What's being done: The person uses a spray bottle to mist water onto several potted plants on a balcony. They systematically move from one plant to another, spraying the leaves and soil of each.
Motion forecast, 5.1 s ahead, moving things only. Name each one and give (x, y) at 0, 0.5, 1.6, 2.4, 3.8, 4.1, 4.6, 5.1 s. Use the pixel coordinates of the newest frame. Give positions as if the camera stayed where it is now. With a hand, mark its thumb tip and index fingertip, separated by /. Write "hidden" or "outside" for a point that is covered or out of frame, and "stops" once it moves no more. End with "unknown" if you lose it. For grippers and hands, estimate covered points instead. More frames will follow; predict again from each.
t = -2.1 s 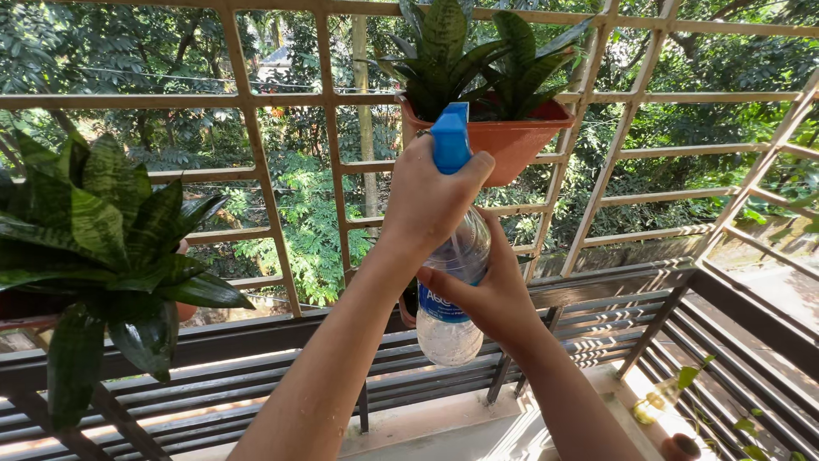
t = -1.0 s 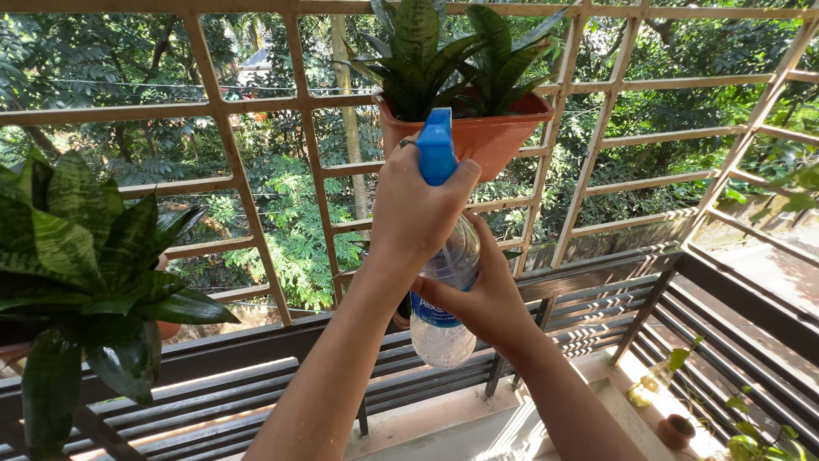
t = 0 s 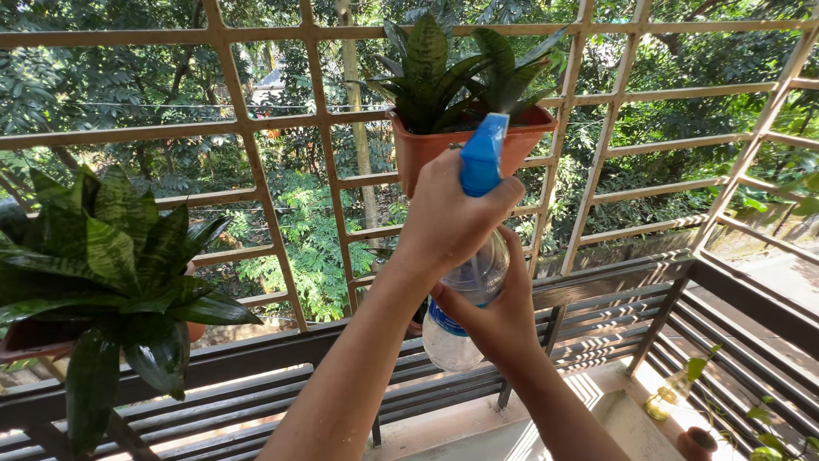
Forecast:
clear spray bottle with blue nozzle: (470, 262) (498, 265) (418, 259) (410, 256) (436, 266) (436, 271) (442, 276) (455, 260)
left hand: (517, 186)/(485, 196) (544, 186)/(512, 198) (429, 171)/(417, 178) (420, 183)/(415, 186) (446, 194)/(441, 201) (451, 196)/(445, 204) (479, 202)/(457, 200) (467, 317)/(445, 247)
right hand: (435, 288)/(474, 226) (459, 289)/(500, 228) (415, 292)/(427, 214) (404, 301)/(417, 222) (428, 313)/(438, 231) (431, 314)/(442, 234) (439, 318)/(451, 240) (458, 284)/(502, 186)

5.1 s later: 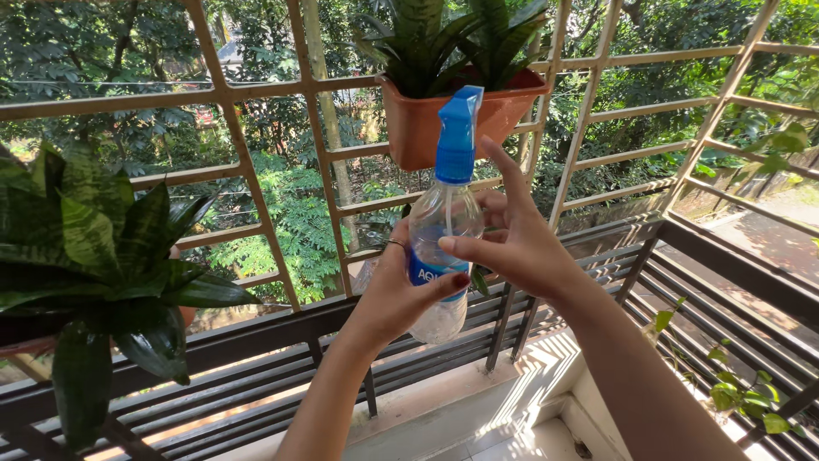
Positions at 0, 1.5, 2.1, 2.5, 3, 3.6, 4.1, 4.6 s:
clear spray bottle with blue nozzle: (445, 224) (459, 226) (710, 274) outside outside outside outside outside
left hand: (462, 279)/(432, 213) (482, 278)/(451, 208) (732, 337)/(697, 247) outside outside outside outside outside
right hand: (451, 247)/(488, 146) (434, 164)/(444, 131) (751, 197)/(737, 167) outside outside outside outside outside

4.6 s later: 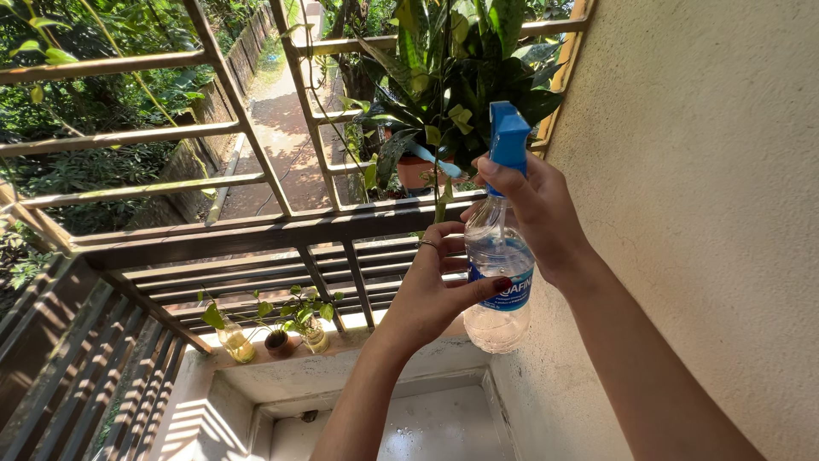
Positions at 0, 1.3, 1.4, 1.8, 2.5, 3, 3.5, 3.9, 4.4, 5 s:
clear spray bottle with blue nozzle: (499, 237) (476, 234) (481, 230) (521, 224) (491, 216) (437, 220) (422, 226) (450, 233) (496, 235) (506, 238)
left hand: (504, 286)/(467, 229) (499, 280)/(445, 211) (503, 276)/(450, 207) (544, 271)/(492, 196) (512, 264)/(461, 187) (463, 267)/(412, 193) (445, 271)/(394, 200) (473, 277)/(424, 206) (518, 278)/(469, 202) (527, 281)/(475, 198)
right hand: (488, 167)/(481, 172) (460, 168)/(450, 161) (466, 161)/(463, 172) (510, 156)/(503, 168) (473, 148)/(477, 163) (409, 157)/(408, 163) (388, 167)/(394, 172) (426, 172)/(425, 179) (483, 164)/(475, 180) (477, 177)/(470, 172)

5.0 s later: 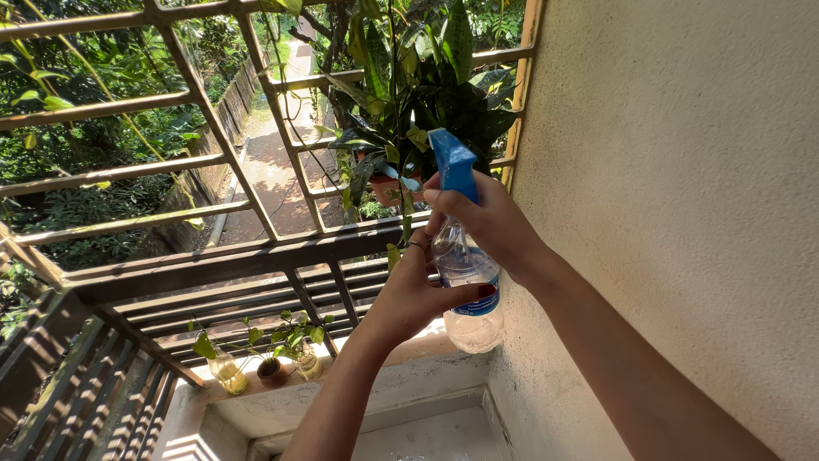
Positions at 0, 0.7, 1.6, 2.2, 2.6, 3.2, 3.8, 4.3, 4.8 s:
clear spray bottle with blue nozzle: (466, 252) (450, 258) (387, 260) (350, 270) (338, 277) (397, 268) (444, 263) (471, 260) (483, 268)
left hand: (488, 291)/(438, 218) (471, 295)/(421, 218) (410, 298)/(360, 225) (370, 306)/(319, 236) (360, 313)/(309, 243) (417, 306)/(385, 245) (464, 304)/(429, 236) (494, 299)/(451, 237) (506, 305)/(463, 243)
right hand: (430, 197)/(427, 194) (407, 200)/(417, 206) (335, 205)/(357, 209) (290, 218)/(316, 222) (276, 225)/(303, 218) (358, 204)/(377, 225) (412, 199)/(421, 218) (446, 199)/(454, 219) (456, 210)/(457, 209)

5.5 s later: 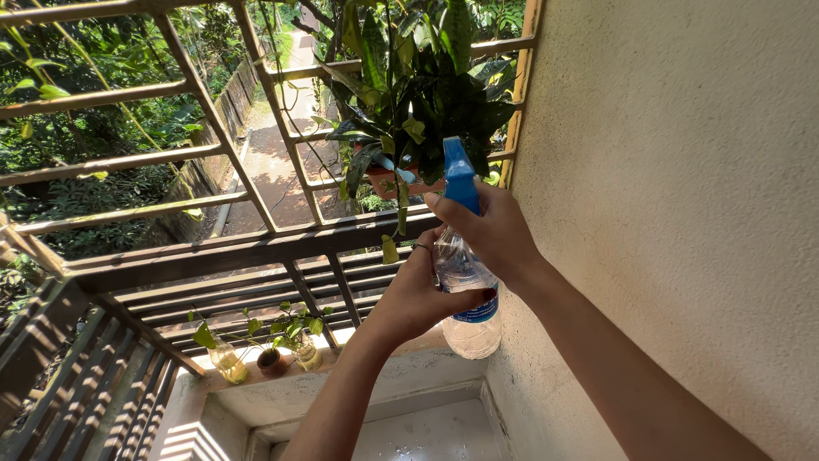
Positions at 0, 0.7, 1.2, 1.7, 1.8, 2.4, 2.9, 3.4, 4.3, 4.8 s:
clear spray bottle with blue nozzle: (465, 257) (432, 267) (407, 271) (420, 269) (426, 266) (476, 268) (508, 259) (498, 266) (479, 268) (474, 268)
left hand: (488, 298)/(445, 232) (454, 304)/(410, 241) (430, 309)/(391, 242) (441, 310)/(402, 239) (446, 310)/(407, 238) (495, 310)/(457, 235) (530, 301)/(493, 235) (518, 308)/(483, 243) (503, 310)/(463, 243) (496, 312)/(459, 246)
right hand: (434, 204)/(443, 212) (392, 213)/(398, 209) (364, 219)/(372, 211) (381, 215)/(397, 228) (391, 213)/(406, 229) (444, 213)/(451, 205) (474, 192)/(483, 190) (468, 195)/(478, 194) (450, 215)/(465, 222) (446, 217)/(453, 212)

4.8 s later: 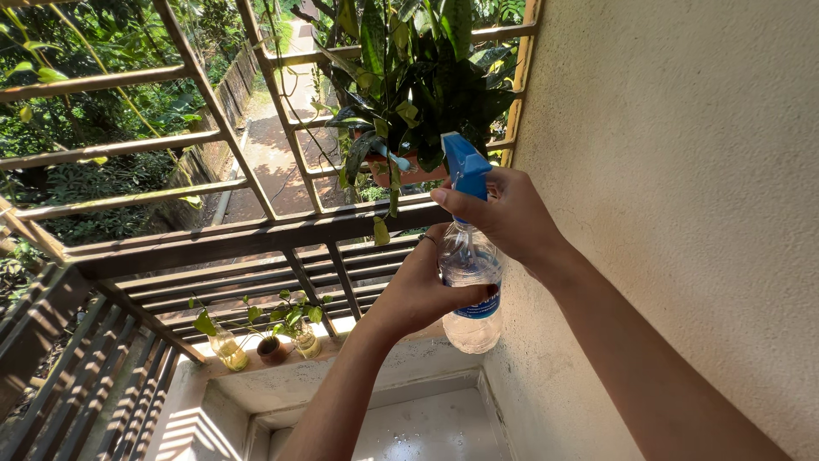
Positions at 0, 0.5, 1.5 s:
clear spray bottle with blue nozzle: (470, 251) (494, 252) (466, 257)
left hand: (490, 295)/(455, 230) (515, 295)/(478, 227) (487, 299)/(451, 232)
right hand: (441, 200)/(449, 195) (476, 188)/(474, 183) (435, 200)/(456, 218)

